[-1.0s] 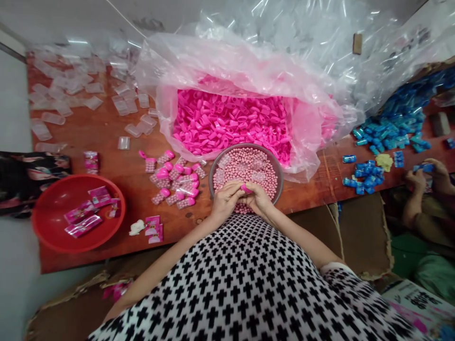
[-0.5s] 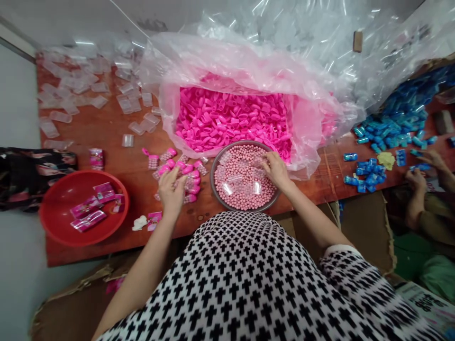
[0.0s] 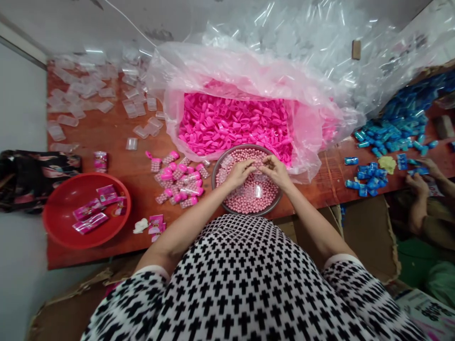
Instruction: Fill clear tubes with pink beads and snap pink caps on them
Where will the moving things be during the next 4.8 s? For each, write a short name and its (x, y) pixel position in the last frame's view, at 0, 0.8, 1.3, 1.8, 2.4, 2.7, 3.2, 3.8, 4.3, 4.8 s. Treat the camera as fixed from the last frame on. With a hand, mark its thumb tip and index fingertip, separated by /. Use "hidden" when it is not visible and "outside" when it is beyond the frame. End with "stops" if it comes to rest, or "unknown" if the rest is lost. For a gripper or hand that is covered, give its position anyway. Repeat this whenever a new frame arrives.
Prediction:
clear plastic tube: (259, 167) (252, 178) (236, 169) (239, 166) (246, 177) (246, 179) (241, 180) (237, 178) (198, 171) hidden
pink plastic cap: hidden hidden hidden (271, 132) (250, 171) (250, 173) (247, 176) (240, 171) (195, 177) hidden
clear plastic tube: hidden hidden hidden hidden hidden hidden hidden hidden (230, 162) (252, 162)
left hand: (256, 169)/(258, 162) (253, 181)/(256, 176) (242, 170)/(242, 166) (246, 165)/(247, 160) (254, 180)/(254, 181) (252, 181)/(249, 184) (246, 182)/(247, 181) (242, 176)/(244, 176) (202, 173)/(202, 165) (231, 167)/(234, 162)
right hand: (260, 168)/(262, 163) (254, 184)/(256, 185) (264, 125)/(265, 125) (267, 135)/(267, 135) (256, 180)/(254, 176) (254, 181)/(253, 179) (246, 188)/(238, 170) (239, 186)/(239, 166) (230, 163)/(233, 159) (256, 167)/(251, 162)

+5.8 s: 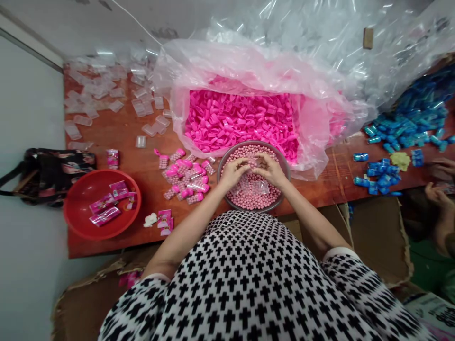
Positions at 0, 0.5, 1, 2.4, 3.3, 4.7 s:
clear plastic tube: (252, 164) (240, 165) (238, 162) (239, 160) (247, 169) (242, 143)
pink plastic cap: hidden hidden hidden (254, 143) (252, 165) (249, 139)
left hand: (251, 167)/(252, 161) (246, 167)/(245, 161) (245, 162)/(244, 157) (246, 159)/(246, 153) (249, 170)/(251, 162) (250, 143)/(251, 135)
right hand: (253, 170)/(254, 157) (255, 167)/(253, 158) (279, 125)/(280, 124) (258, 145)/(253, 142) (255, 172)/(251, 164) (244, 129)/(246, 136)

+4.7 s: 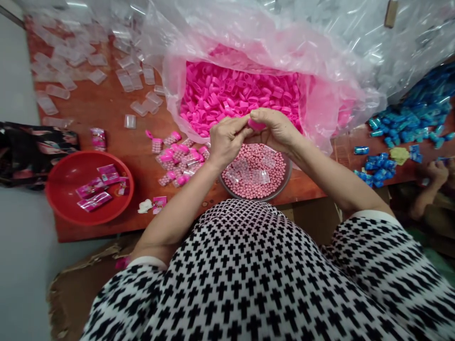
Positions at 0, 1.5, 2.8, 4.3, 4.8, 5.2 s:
clear plastic tube: hidden (251, 153) (274, 154) (254, 147) (254, 152) (245, 153)
left hand: (256, 129)/(256, 120) (246, 159)/(246, 148) (267, 147)/(266, 143) (257, 149)/(260, 143) (259, 154)/(262, 150) (248, 153)/(249, 146)
right hand: (251, 111)/(251, 120) (251, 158)/(249, 153) (276, 157)/(275, 158) (264, 142)/(258, 138) (261, 153)/(256, 151) (272, 156)/(267, 148)

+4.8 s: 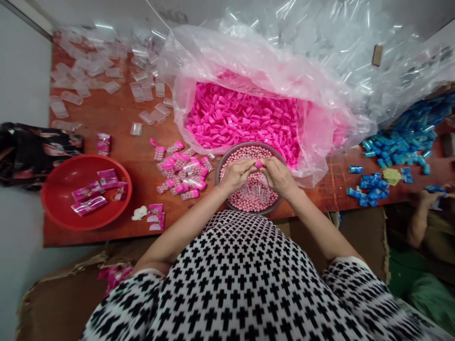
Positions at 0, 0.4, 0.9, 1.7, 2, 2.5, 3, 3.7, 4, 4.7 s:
clear plastic tube: (254, 168) (245, 168) (244, 185) hidden hidden hidden hidden hidden hidden hidden
pink plastic cap: (259, 164) (256, 166) (250, 181) hidden hidden hidden hidden hidden hidden hidden
clear plastic tube: hidden hidden hidden (273, 170) (270, 170) (267, 169) (266, 161) (254, 164) (257, 166) (244, 161)
left hand: (258, 170)/(261, 166) (248, 169)/(250, 161) (248, 184)/(252, 182) (230, 162)/(226, 155) (247, 162)/(243, 159) (260, 170)/(267, 165) (255, 159)/(259, 155) (251, 167)/(253, 160) (254, 167)/(256, 160) (248, 163)/(249, 157)
right hand: (260, 169)/(255, 167) (271, 173)/(266, 164) (252, 182)/(248, 182) (274, 171)/(273, 167) (269, 175)/(270, 167) (266, 169)/(268, 168) (268, 164)/(267, 159) (255, 170)/(255, 165) (260, 170)/(258, 159) (278, 147)/(274, 146)

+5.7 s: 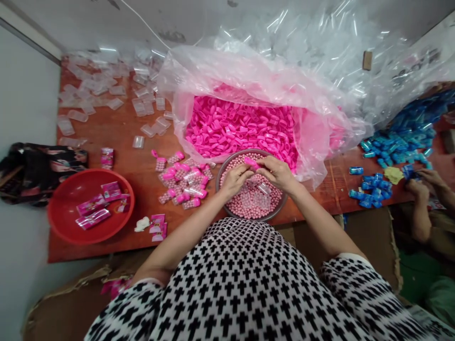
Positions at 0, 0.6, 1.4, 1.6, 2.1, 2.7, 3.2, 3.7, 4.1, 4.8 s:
clear plastic tube: (247, 170) (248, 180) (242, 177) (233, 174) hidden hidden hidden hidden hidden hidden
pink plastic cap: (252, 164) (254, 175) (245, 170) (238, 170) hidden hidden hidden hidden hidden hidden
clear plastic tube: hidden hidden hidden hidden (256, 181) (254, 172) (253, 174) (250, 173) (251, 176) (251, 183)
left hand: (252, 171)/(255, 170) (254, 183)/(252, 187) (246, 176)/(247, 175) (238, 174)/(239, 172) (218, 178)/(220, 171) (236, 179)/(239, 173) (252, 178)/(254, 171) (235, 174)/(237, 170) (248, 178)/(250, 172) (252, 184)/(256, 180)
right hand: (256, 170)/(253, 166) (254, 185)/(249, 171) (243, 182)/(246, 167) (238, 187)/(239, 162) (256, 183)/(257, 176) (256, 175)/(253, 179) (254, 178)/(252, 171) (256, 174)/(252, 175) (251, 181)/(253, 175) (253, 187)/(251, 185)

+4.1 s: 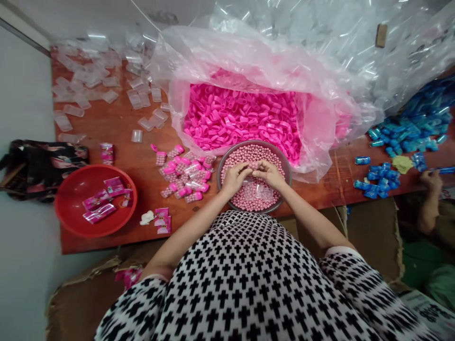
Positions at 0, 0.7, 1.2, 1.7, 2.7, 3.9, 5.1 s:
clear plastic tube: (252, 169) (253, 175) (246, 170) (240, 167) (248, 166) (249, 170) (211, 170)
pink plastic cap: hidden hidden hidden (267, 132) (268, 160) (260, 166) hidden
left hand: (250, 170)/(252, 164) (254, 176)/(258, 172) (250, 171)/(252, 165) (244, 166)/(246, 160) (249, 167)/(252, 159) (250, 171)/(252, 162) (213, 171)/(212, 161)
right hand: (253, 173)/(254, 167) (255, 180)/(253, 177) (261, 151)/(262, 151) (265, 137)/(263, 132) (266, 165)/(262, 156) (270, 170)/(264, 163) (268, 179)/(267, 173)

